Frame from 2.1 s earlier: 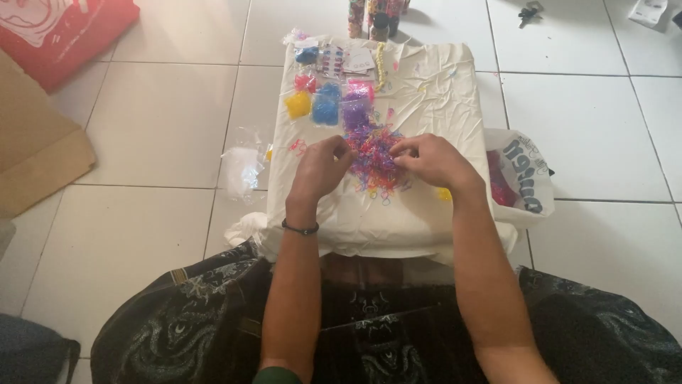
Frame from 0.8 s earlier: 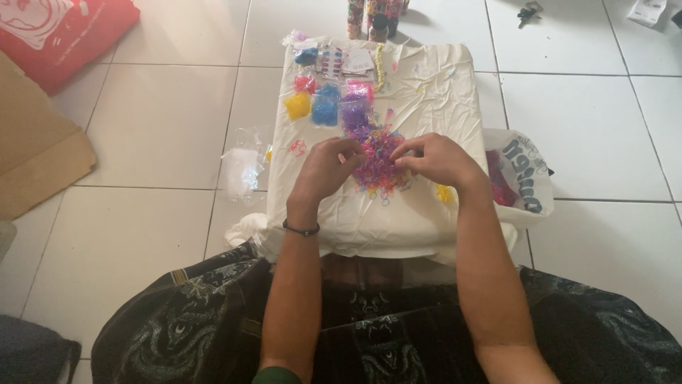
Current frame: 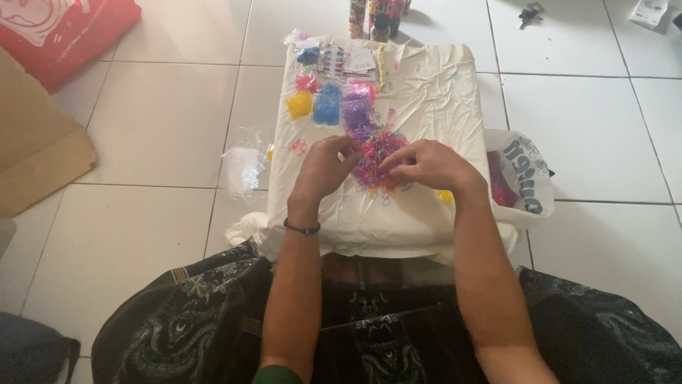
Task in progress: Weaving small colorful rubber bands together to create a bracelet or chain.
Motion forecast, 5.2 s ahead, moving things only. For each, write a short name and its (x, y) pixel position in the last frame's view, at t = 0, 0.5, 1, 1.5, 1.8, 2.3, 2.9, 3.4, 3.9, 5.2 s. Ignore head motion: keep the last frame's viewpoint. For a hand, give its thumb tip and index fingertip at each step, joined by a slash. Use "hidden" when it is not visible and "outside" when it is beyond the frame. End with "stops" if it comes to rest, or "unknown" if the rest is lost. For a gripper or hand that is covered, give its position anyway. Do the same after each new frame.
small pink rubber band: hidden hidden (386, 153) (376, 145) (375, 139) (373, 138) (380, 136) (385, 135) (385, 135) (452, 149)
left hand: (358, 158)/(363, 150) (371, 159)/(375, 150) (365, 154)/(366, 149) (374, 146)/(370, 139) (377, 142)/(375, 137) (372, 134)/(372, 134) (371, 135)/(371, 133) (384, 141)/(382, 134) (382, 138)/(382, 130) (361, 140)/(358, 133)
right hand: (398, 173)/(384, 169) (398, 158)/(388, 152) (397, 156)/(388, 150) (382, 154)/(379, 139) (377, 154)/(376, 144) (383, 145)/(381, 139) (389, 144)/(386, 134) (389, 139)/(387, 140) (391, 139)/(389, 138) (461, 149)/(456, 149)

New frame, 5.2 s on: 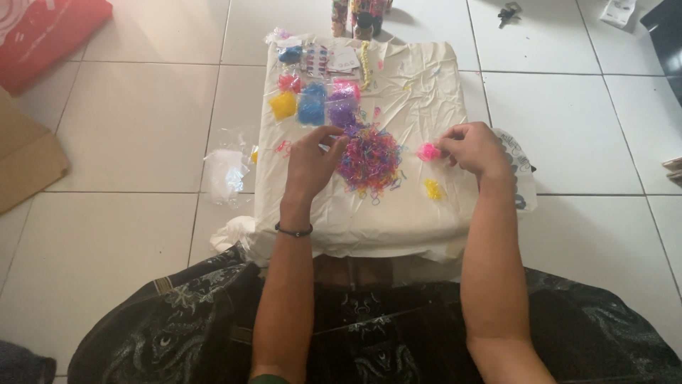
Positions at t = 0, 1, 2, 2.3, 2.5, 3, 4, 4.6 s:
small pink rubber band: hidden hidden hidden hidden (372, 150) (368, 144) (363, 138) (365, 130)
left hand: (345, 140)/(342, 134) (344, 145)/(343, 139) (341, 158)/(341, 153) (340, 152)/(339, 147) (340, 153)/(340, 148) (358, 150)/(362, 143) (361, 146)/(359, 140) (356, 134)/(356, 120)
right hand: (444, 148)/(439, 148) (431, 144)/(430, 136) (385, 150)/(380, 145) (375, 154)/(373, 146) (375, 152)/(374, 146) (374, 148)/(376, 143) (369, 141)/(367, 140) (374, 130)/(370, 135)

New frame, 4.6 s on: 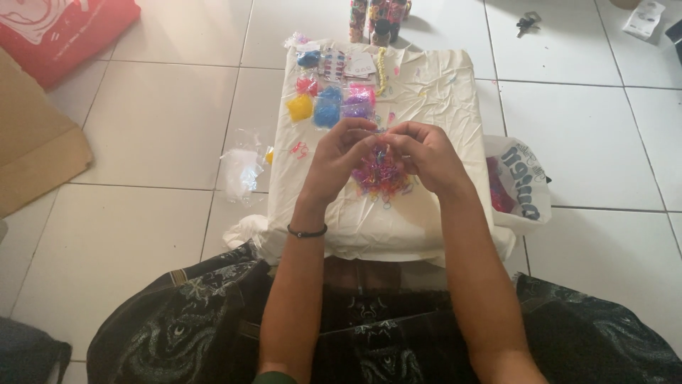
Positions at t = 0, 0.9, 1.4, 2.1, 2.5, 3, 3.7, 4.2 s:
small pink rubber band: (380, 135) (406, 126) (444, 133) hidden hidden hidden hidden hidden
small pink rubber band: hidden hidden hidden hidden hidden hidden (404, 165) (381, 142)
left hand: (372, 139)/(372, 125) (313, 145)/(311, 140) (293, 139)/(287, 140) (319, 138)/(314, 140) (356, 171)/(358, 167) (359, 163)/(354, 159) (357, 148)/(356, 145) (377, 142)/(374, 137)
right hand: (390, 136)/(385, 140) (412, 123)/(410, 125) (449, 131)/(447, 132) (452, 143)/(451, 137) (414, 173)/(414, 173) (406, 187)/(400, 181) (408, 164)/(409, 163) (387, 149)/(384, 140)

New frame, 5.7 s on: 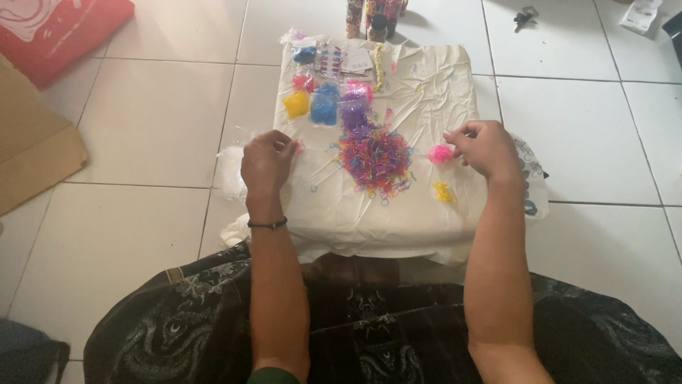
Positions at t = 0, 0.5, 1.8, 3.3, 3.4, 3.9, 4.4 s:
small pink rubber band: hidden hidden (383, 159) (382, 152) (383, 150) (395, 144) (436, 144)
left hand: (293, 147)/(289, 145) (341, 149)/(336, 146) (377, 169)/(376, 163) (376, 158)/(371, 153) (374, 155)/(368, 149) stops
right hand: (449, 139)/(452, 144) (422, 158)/(419, 158) (388, 161)/(387, 158) (391, 155)/(386, 152) (393, 152)/(388, 150) (400, 145)/(393, 147) (441, 143)/(439, 146)

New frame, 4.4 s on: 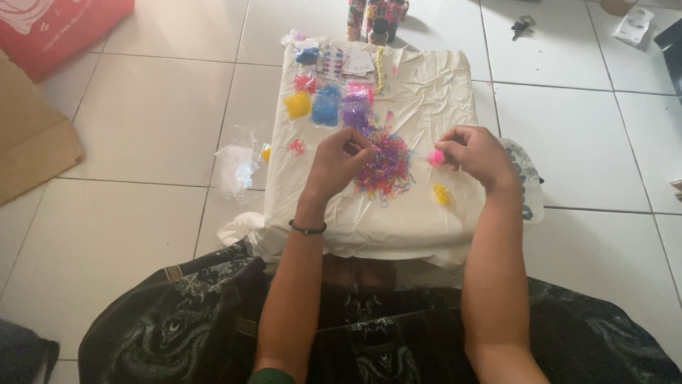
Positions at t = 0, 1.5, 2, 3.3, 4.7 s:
left hand: (371, 155)/(370, 151) (375, 149)/(370, 146) (369, 146)/(363, 145) (369, 162)/(364, 152) (359, 147)/(361, 142)
right hand: (442, 146)/(439, 149) (418, 146)/(416, 146) (452, 155)/(455, 160) (413, 162)/(406, 157) (384, 171)/(385, 168)

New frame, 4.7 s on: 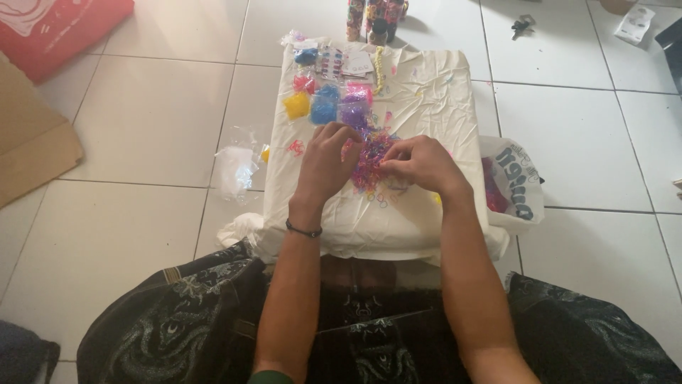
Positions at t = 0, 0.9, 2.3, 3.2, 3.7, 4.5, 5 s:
small tangle of colorful rubber bands: (380, 165) (382, 154) (378, 156) (378, 148) stops
left hand: (358, 147)/(360, 142) (376, 160)/(379, 153) (366, 154)/(367, 148) (365, 153)/(367, 147) (372, 161)/(373, 154) stops
right hand: (384, 171)/(384, 168) (391, 155)/(387, 154) (393, 162)/(389, 151) (390, 154)/(389, 145) (388, 147)/(387, 142) (383, 146)/(384, 140) (391, 151)/(393, 141)

